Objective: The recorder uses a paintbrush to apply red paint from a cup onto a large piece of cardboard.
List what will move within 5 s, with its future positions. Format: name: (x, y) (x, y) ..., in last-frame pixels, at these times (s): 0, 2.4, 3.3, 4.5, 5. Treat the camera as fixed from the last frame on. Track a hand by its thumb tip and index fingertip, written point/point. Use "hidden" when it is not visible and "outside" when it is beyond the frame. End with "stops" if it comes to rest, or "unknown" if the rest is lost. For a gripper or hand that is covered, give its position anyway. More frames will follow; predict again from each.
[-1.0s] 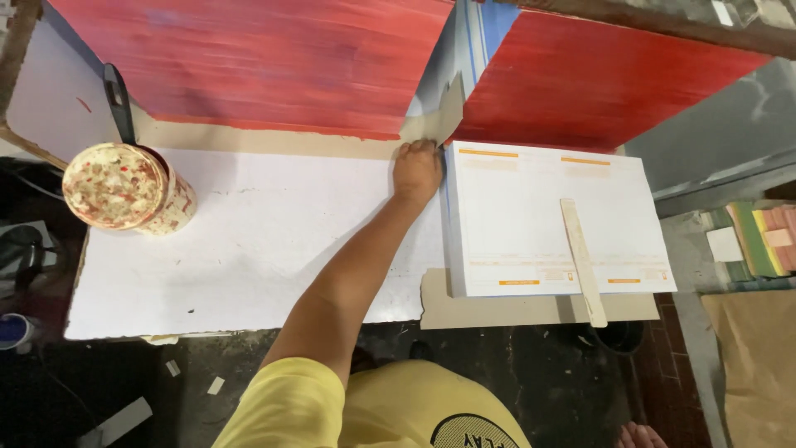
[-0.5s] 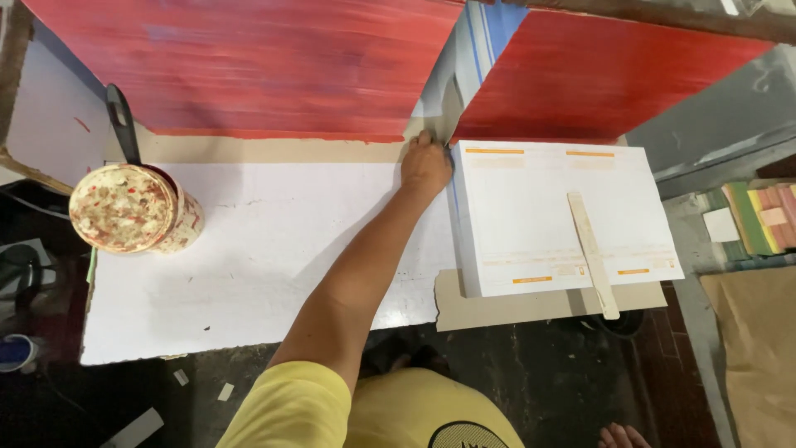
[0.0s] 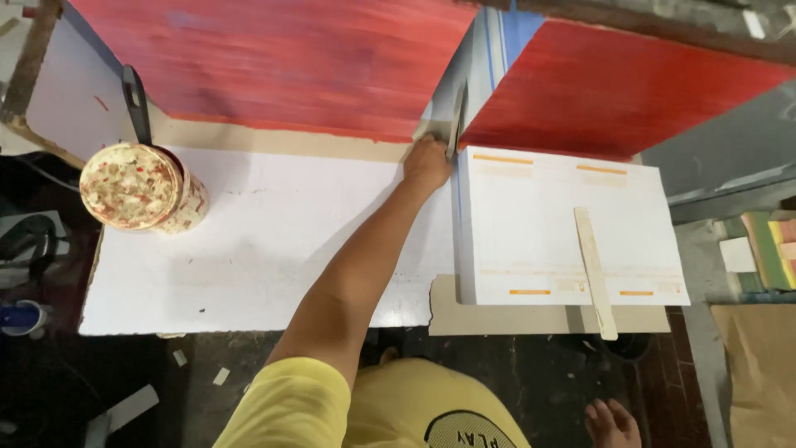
left hand: (448, 158)/(446, 154) (316, 278)/(313, 257) (307, 295)/(304, 277) (222, 447)/(220, 432) unknown

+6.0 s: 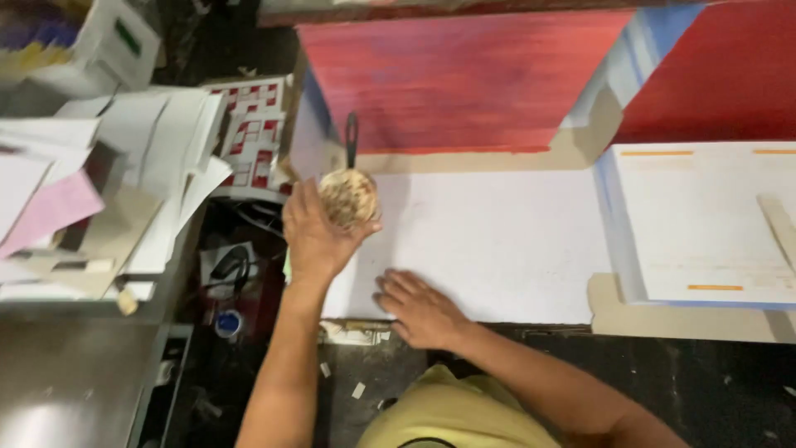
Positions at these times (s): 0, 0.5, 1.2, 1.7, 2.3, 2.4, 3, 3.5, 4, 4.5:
paint cup with red paint: (353, 209) (371, 200) (415, 222) stops
round paint-stained lid: (346, 198) (364, 190) (349, 231) (346, 258) stops
black-handled paintbrush: (351, 144) (376, 141) (449, 198) (444, 202) (434, 209) (430, 212) (435, 210) (451, 227) (463, 237) (468, 234)
left hand: (378, 224)/(310, 174) (386, 217)/(334, 160) (352, 236)/(340, 204) (365, 288)/(327, 245) (367, 292)/(337, 241) stops
right hand: (397, 318)/(380, 287) (396, 312)/(391, 287) (489, 247)/(491, 225) (449, 219)/(443, 205) (449, 213)/(446, 207) (450, 214)/(447, 210) (475, 210)/(467, 207) (480, 232)/(477, 224) (480, 254)/(480, 255) (475, 246)/(467, 253)

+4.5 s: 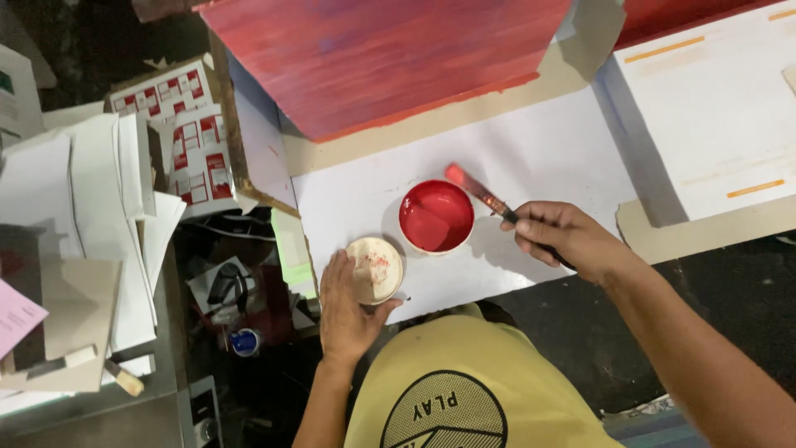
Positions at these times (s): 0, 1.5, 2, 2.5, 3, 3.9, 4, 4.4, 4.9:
paint cup with red paint: (435, 218) (414, 239) (408, 247) (410, 244) (410, 244) (415, 237) (395, 231) (321, 222) (328, 224)
black-handled paintbrush: (504, 212) (425, 123) (537, 113) (545, 109) (500, 121) (495, 127) (486, 131) (425, 158) (409, 165)
left hand: (399, 305)/(351, 257) (435, 275)/(356, 211) (427, 285)/(353, 218) (400, 293)/(320, 234) (313, 310)/(267, 294) (440, 270)/(360, 211) (425, 262)/(340, 209) (354, 246)/(259, 217) (358, 252)/(277, 215)
right hand: (517, 225)/(507, 234) (440, 130)/(434, 141) (548, 124)/(553, 122) (566, 118)/(573, 109) (526, 138)/(530, 134) (484, 135)/(482, 144) (476, 136)/(474, 145) (428, 174)/(421, 176) (414, 177)/(406, 183)

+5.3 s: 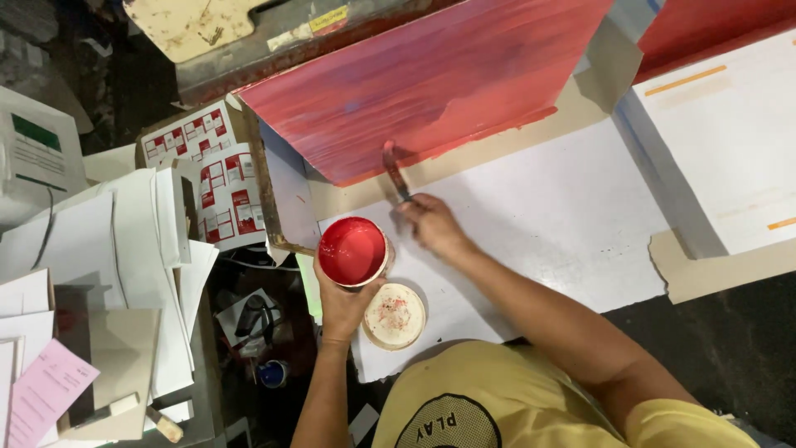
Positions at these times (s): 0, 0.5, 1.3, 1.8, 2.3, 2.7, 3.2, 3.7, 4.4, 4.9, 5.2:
black-handled paintbrush: (403, 190) (457, 157) (417, 180) (427, 177) (514, 143) (489, 157) (529, 150) (558, 162) (530, 138) (546, 113) (591, 121)
right hand: (410, 202)/(405, 208) (454, 176)/(447, 179) (422, 190)/(413, 197) (430, 186)/(423, 195) (523, 156)/(528, 160) (508, 168)/(512, 168) (552, 160)/(559, 168) (574, 176)/(577, 174) (555, 148)/(561, 143) (581, 130)/(582, 121) (606, 133)/(610, 124)

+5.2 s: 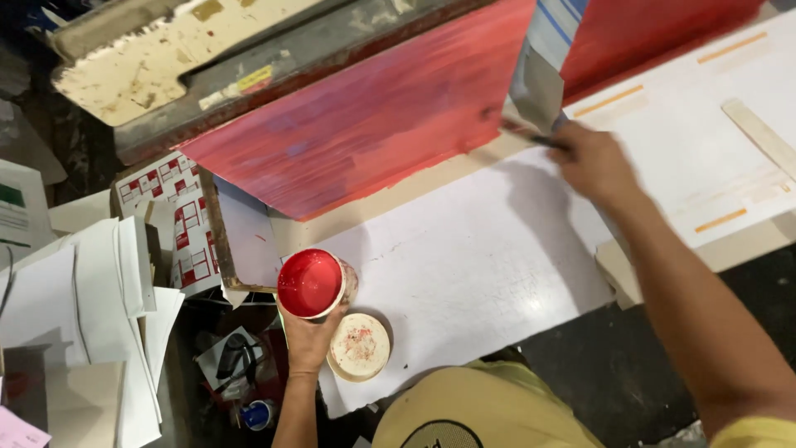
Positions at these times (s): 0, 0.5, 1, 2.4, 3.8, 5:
black-handled paintbrush: (535, 137) (517, 142) (500, 160) (364, 217) (382, 213) (466, 174)
right hand: (549, 147)/(552, 138) (537, 153)/(540, 142) (499, 177)/(490, 187) (388, 227)/(379, 226) (400, 217)/(405, 220) (481, 182)/(482, 191)

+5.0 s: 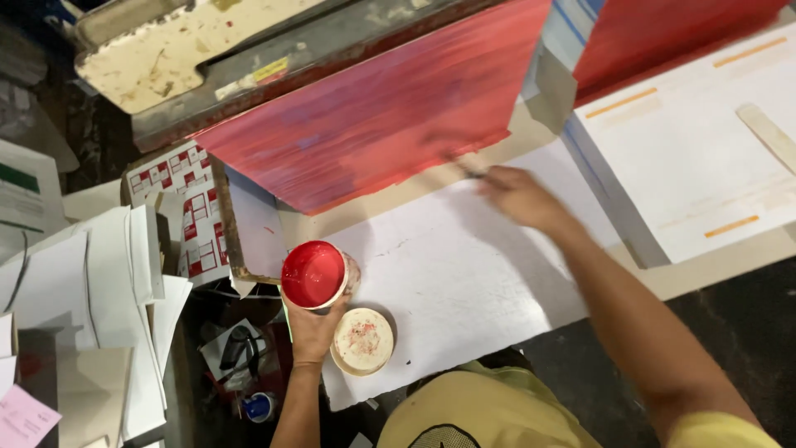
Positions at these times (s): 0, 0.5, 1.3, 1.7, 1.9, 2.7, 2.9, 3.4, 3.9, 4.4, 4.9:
paint cup with red paint: (317, 275) (316, 273) (437, 237) (436, 234) (431, 235) (389, 236) (345, 255) (328, 270) (322, 275) stops
black-handled paintbrush: (473, 172) (551, 140) (436, 241) (476, 214) (487, 215) (461, 219) (459, 170) (455, 157) (368, 190) (517, 135) (527, 130)
left hand: (349, 298)/(297, 268) (344, 293)/(290, 263) (455, 276)/(407, 219) (451, 273)/(400, 220) (447, 272)/(397, 220) (418, 270)/(361, 228) (384, 284)/(327, 246) (358, 294)/(299, 266) (355, 295)/(299, 265) stops
right hand: (488, 179)/(489, 188) (567, 154)/(570, 156) (478, 226)/(479, 227) (509, 211)/(507, 204) (513, 215)/(511, 217) (472, 230)/(460, 244) (464, 183)/(451, 199) (465, 178)/(454, 188) (391, 206)/(385, 209) (536, 140)/(531, 144) (549, 139)/(549, 129)

